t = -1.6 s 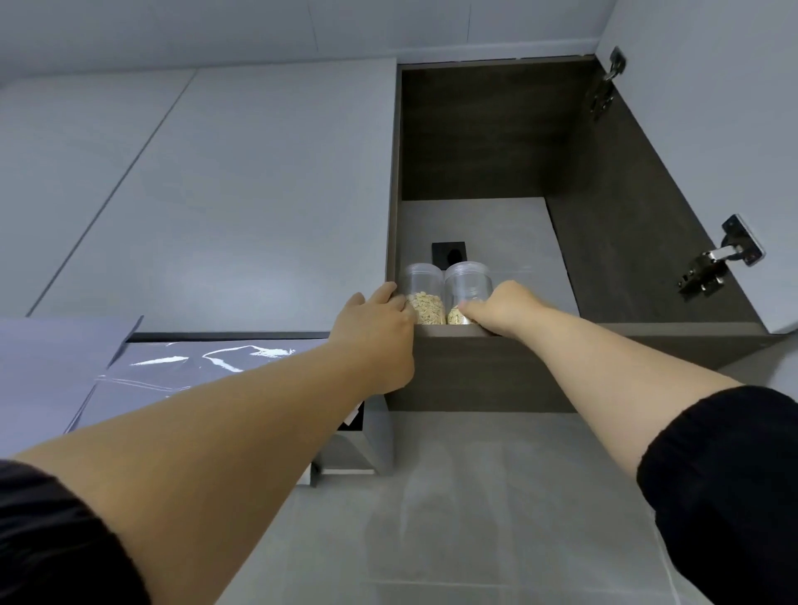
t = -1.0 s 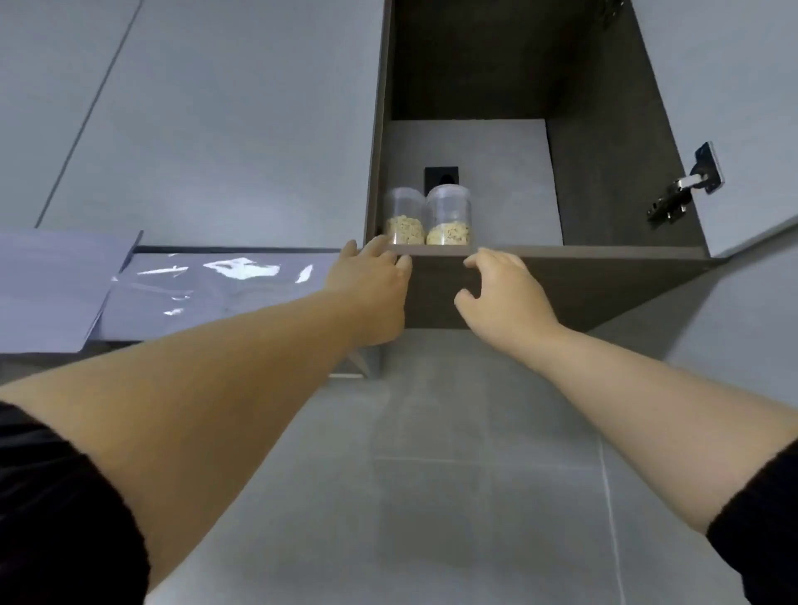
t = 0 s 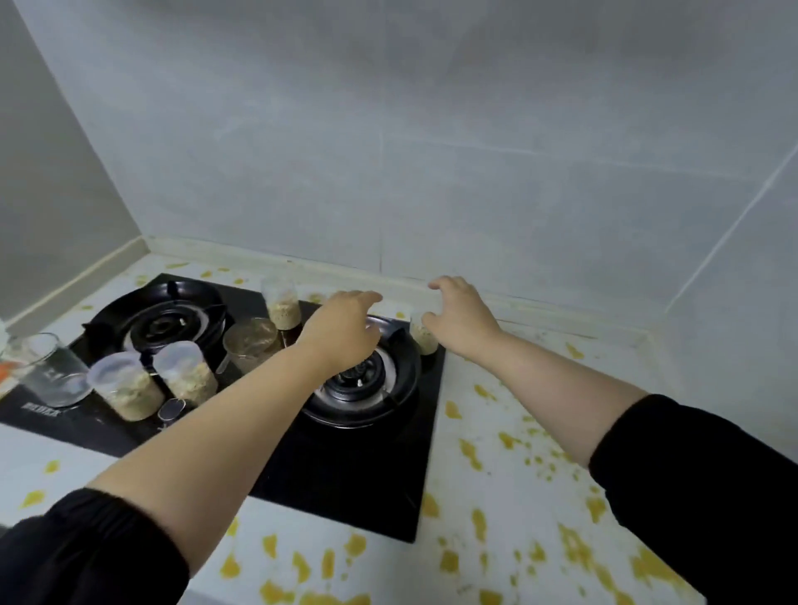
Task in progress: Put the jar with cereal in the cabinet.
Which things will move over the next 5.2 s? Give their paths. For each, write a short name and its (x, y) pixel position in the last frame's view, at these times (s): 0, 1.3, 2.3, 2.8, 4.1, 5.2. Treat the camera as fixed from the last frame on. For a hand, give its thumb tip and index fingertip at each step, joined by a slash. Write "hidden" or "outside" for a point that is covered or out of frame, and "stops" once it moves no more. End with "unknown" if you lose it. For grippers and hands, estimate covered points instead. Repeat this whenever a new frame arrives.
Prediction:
clear lidded cereal jar: (187, 373) (160, 354) outside hidden hidden hidden
clear lidded cereal jar: (424, 332) (240, 334) (563, 65) hidden hidden hidden
left hand: (372, 319)/(379, 286) (197, 366)/(181, 333) outside unknown
right hand: (428, 309)/(431, 279) (231, 304)/(245, 291) outside unknown

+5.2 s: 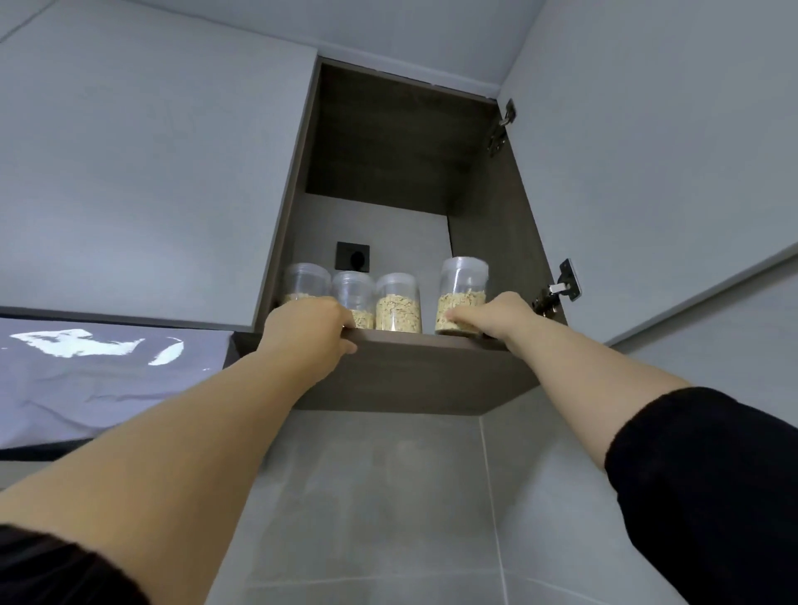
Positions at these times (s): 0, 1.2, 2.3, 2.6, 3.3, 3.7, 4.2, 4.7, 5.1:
clear lidded cereal jar: (461, 296) hidden hidden hidden hidden hidden hidden (441, 313) (441, 313)
clear lidded cereal jar: hidden hidden hidden hidden hidden hidden outside (447, 572) (399, 333)
clear lidded cereal jar: hidden hidden hidden hidden hidden hidden outside (524, 554) (488, 336)
left hand: (357, 336)/(354, 321) outside unknown
right hand: (445, 314)/(474, 315) outside unknown

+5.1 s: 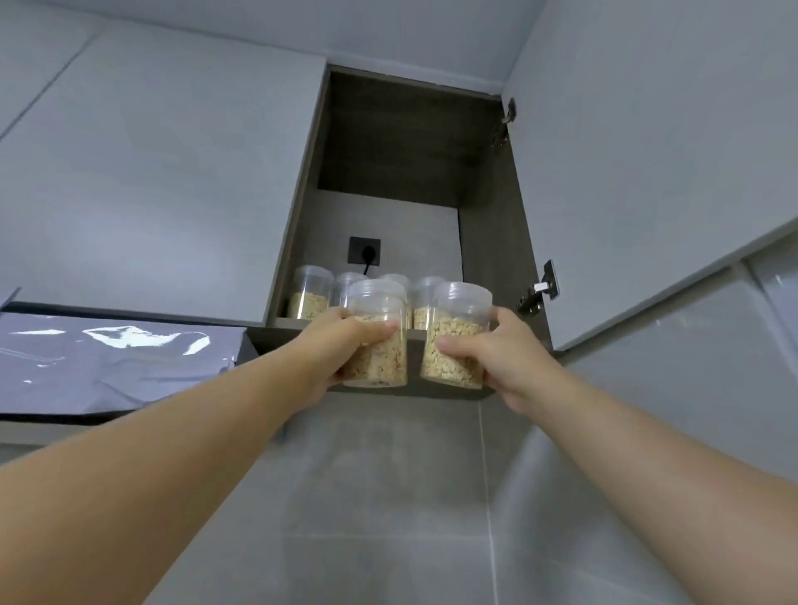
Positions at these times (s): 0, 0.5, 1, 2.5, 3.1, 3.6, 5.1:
clear lidded cereal jar: (397, 291) (397, 291) (397, 291) (397, 291) (396, 308) (396, 311) (438, 279)
clear lidded cereal jar: (374, 333) (353, 307) (362, 340) (495, 306) (499, 313) stops
clear lidded cereal jar: (456, 334) (475, 302) (463, 310) (458, 309) (458, 308) (461, 310) (529, 279)
light gray cabinet door: (648, 162) (648, 162) (648, 162) (648, 162) (648, 162) (648, 162) (531, 40)
left hand: (401, 330)/(390, 325) (373, 295)/(352, 287) (374, 341)/(370, 325) (381, 324)/(385, 323) (408, 346)/(406, 320) (398, 362)/(401, 320) (400, 125)/(438, 184)
right hand: (432, 346)/(461, 315) (464, 306)/(494, 294) (464, 313)/(475, 303) (489, 311)/(505, 312) (442, 319)/(438, 318) (448, 323)/(443, 328) (580, 170)/(567, 177)

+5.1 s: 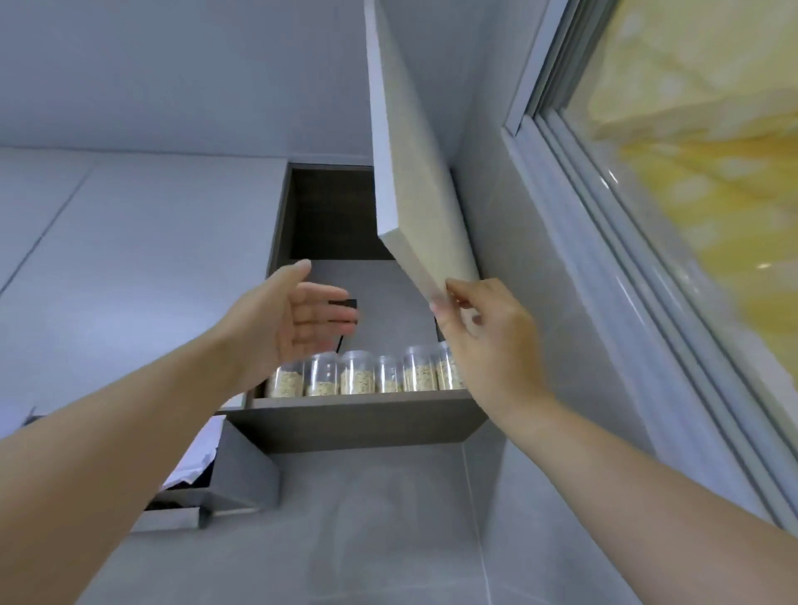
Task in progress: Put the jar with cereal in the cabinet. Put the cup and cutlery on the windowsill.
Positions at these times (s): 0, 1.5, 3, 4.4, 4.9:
light gray cabinet door: (418, 175) (383, 305) hidden hidden hidden
left hand: (313, 268)/(350, 301) (294, 407)/(298, 361) unknown
right hand: (438, 291)/(440, 288) (357, 422)/(347, 365) unknown

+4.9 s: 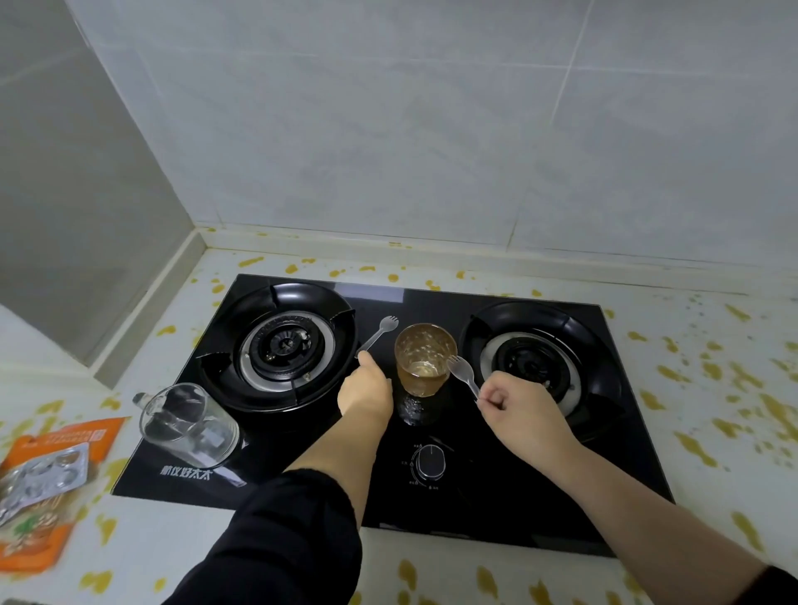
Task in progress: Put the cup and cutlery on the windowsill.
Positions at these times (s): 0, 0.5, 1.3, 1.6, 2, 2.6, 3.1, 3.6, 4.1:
clear glass mug: (190, 425) (190, 425) (190, 425) (190, 425) (190, 425) (195, 431) outside hidden hidden
amber textured glass cup: (424, 359) (424, 359) (416, 362) (383, 327) (257, 362) (264, 410) (32, 557) hidden hidden
clear plastic spork: (470, 380) (464, 352) hidden hidden hidden hidden hidden hidden hidden
clear plastic spork: (375, 336) (389, 373) (364, 378) (274, 364) (151, 433) hidden hidden hidden hidden
left hand: (382, 380)/(364, 363) (361, 390)/(367, 383) (330, 409)/(334, 409) (225, 394)/(238, 407) (84, 429)/(117, 408) (206, 436)/(198, 371) outside unknown
right hand: (481, 401)/(482, 409) (474, 372)/(473, 378) (404, 389)/(407, 321) (376, 362)/(378, 293) (246, 396)/(238, 314) (243, 444)/(237, 360) (20, 603)/outside unknown

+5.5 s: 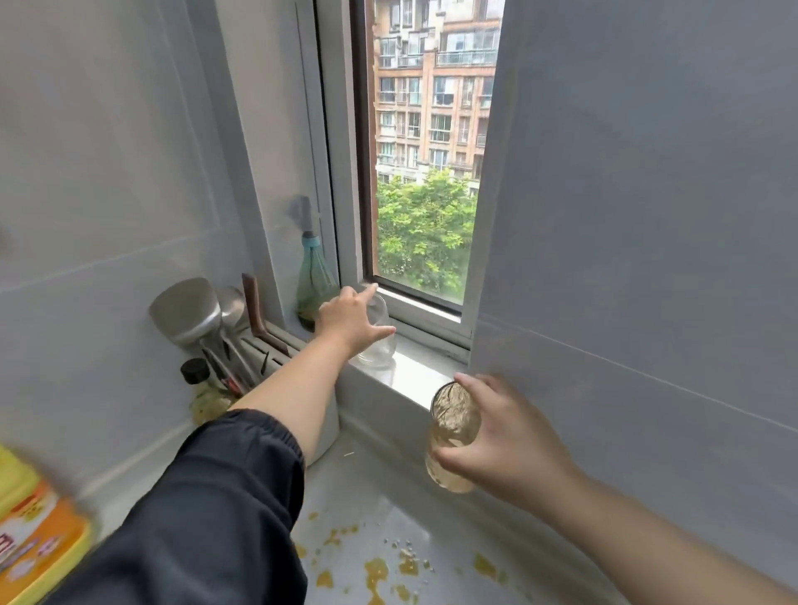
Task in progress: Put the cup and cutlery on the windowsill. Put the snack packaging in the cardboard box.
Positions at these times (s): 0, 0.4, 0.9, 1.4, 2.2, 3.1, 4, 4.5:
clear glass mug: (373, 331) (354, 323) (351, 321) (355, 318) (398, 355) hidden hidden hidden
amber textured glass cup: (454, 437) (396, 377) (402, 340) (397, 334) (448, 376) hidden hidden hidden
left hand: (397, 322)/(373, 277) (387, 312)/(377, 274) (384, 297)/(379, 272) (388, 292)/(382, 270) (481, 505)/(480, 490) outside outside outside
right hand: (430, 442)/(446, 362) (379, 380)/(409, 322) (387, 329)/(423, 306) (388, 338)/(426, 296) (534, 516)/(515, 485) outside outside outside

